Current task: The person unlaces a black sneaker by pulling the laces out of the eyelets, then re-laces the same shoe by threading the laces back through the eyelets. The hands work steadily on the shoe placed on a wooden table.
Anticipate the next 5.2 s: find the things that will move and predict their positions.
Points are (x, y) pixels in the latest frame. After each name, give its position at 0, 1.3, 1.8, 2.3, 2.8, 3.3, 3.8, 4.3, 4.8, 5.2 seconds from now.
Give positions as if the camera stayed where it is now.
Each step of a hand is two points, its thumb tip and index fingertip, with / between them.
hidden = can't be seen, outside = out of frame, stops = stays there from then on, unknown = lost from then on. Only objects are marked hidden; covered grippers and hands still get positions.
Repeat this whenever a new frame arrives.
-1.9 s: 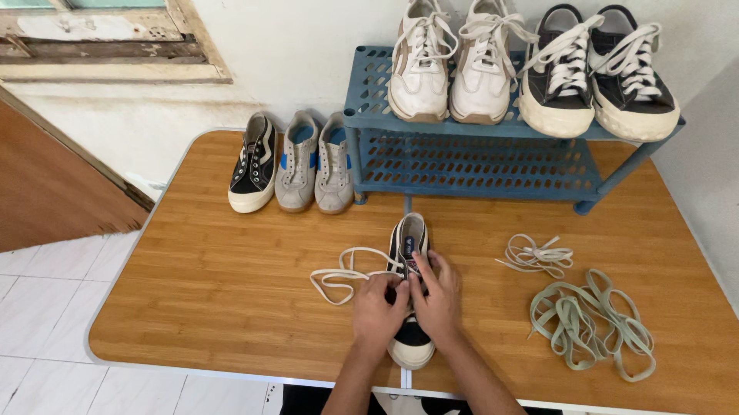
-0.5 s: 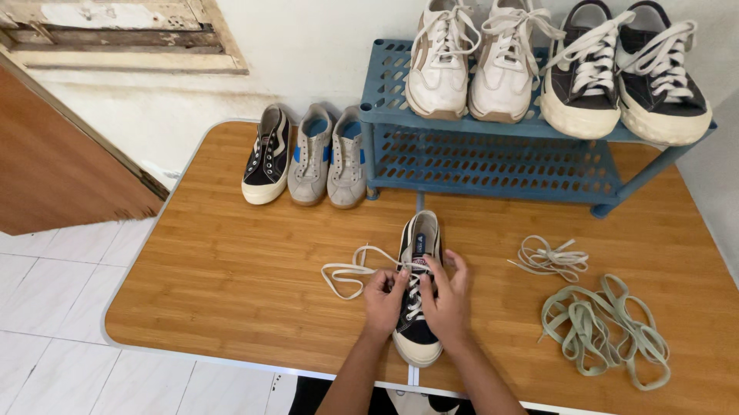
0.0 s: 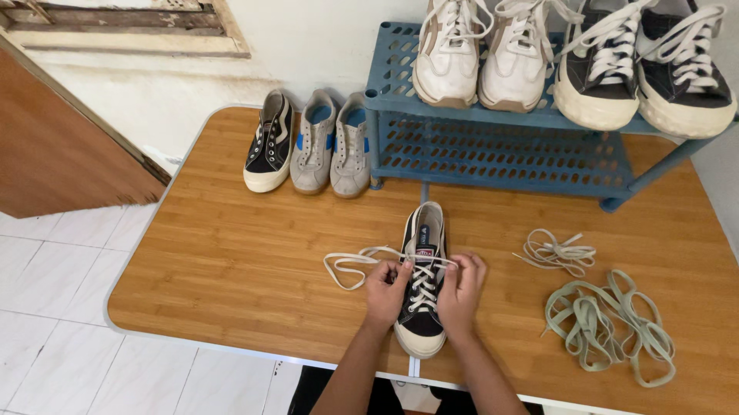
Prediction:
white shoelace: (398, 261) (396, 259) (424, 265) (420, 268) (423, 265) (414, 278) (416, 276) (426, 271) (414, 280) (422, 270)
left hand: (409, 264)/(405, 275) (410, 265)/(396, 283) (410, 263)/(397, 278) (406, 265)/(397, 251) (406, 264)/(402, 259) (406, 263)/(405, 265) stops
right hand: (450, 264)/(451, 255) (427, 272)/(427, 262) (491, 262)/(488, 261) (444, 267)/(447, 252) (478, 263)/(480, 259) (419, 275)/(423, 262) (422, 267)/(427, 263) (455, 272)/(451, 273) (414, 269)/(414, 257) (434, 264)/(438, 260)

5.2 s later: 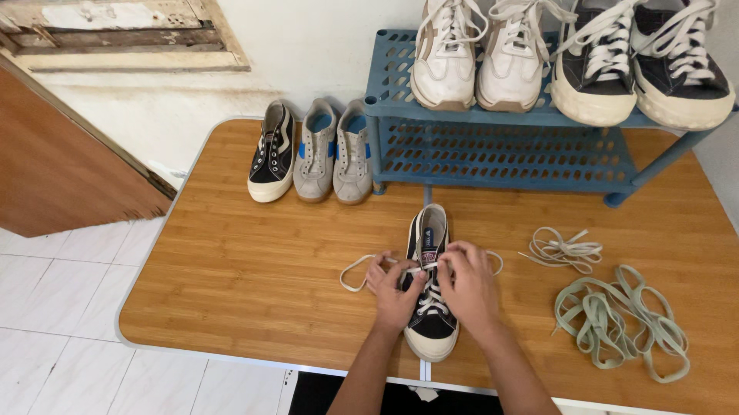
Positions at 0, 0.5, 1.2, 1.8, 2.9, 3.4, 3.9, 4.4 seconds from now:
white shoelace: (430, 272) (443, 267) (431, 277) (450, 270) (430, 282) (450, 268) (433, 281) (432, 273)
left hand: (425, 276)/(415, 268) (427, 276)/(418, 269) (426, 276)/(415, 260) (427, 275)/(415, 264) (424, 275)/(414, 267) (425, 275)/(414, 267) (426, 276)/(416, 267) (429, 303)/(413, 267)
right hand: (441, 265)/(445, 262) (492, 258)/(491, 255) (440, 269)/(442, 263) (500, 265)/(500, 262) (437, 267)/(440, 262) (494, 254)/(496, 252) (442, 273)/(444, 254) (448, 261)/(450, 257)

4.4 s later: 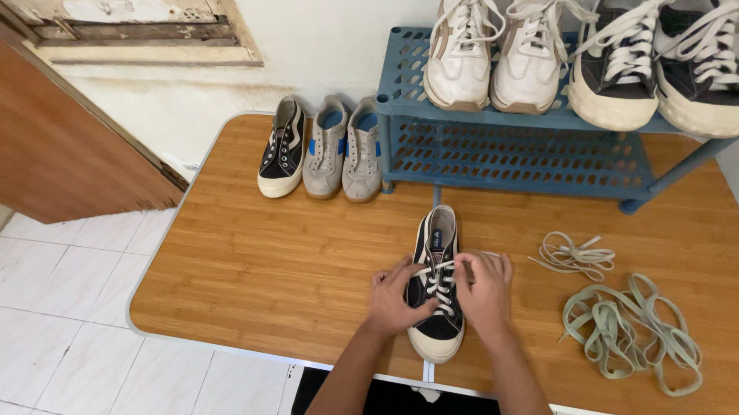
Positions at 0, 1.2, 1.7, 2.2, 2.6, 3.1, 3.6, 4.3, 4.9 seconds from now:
white shoelace: (440, 274) (461, 273) (451, 276) (468, 260) (485, 268) (487, 266) (451, 276) (447, 276) (442, 274)
left hand: (434, 304)/(420, 267) (435, 304)/(421, 268) (432, 304)/(419, 269) (439, 275)/(437, 263) (456, 274)/(449, 267) (456, 271)/(446, 269) (434, 270)/(431, 269) (420, 283)/(414, 257) (415, 262)/(413, 254)
right hand: (456, 264)/(458, 260) (496, 272)/(504, 263) (462, 278)/(469, 264) (441, 269)/(457, 275) (460, 266)/(460, 274) (464, 269)/(460, 275) (464, 270)/(462, 274) (458, 270)/(459, 274) (457, 271)/(461, 279)

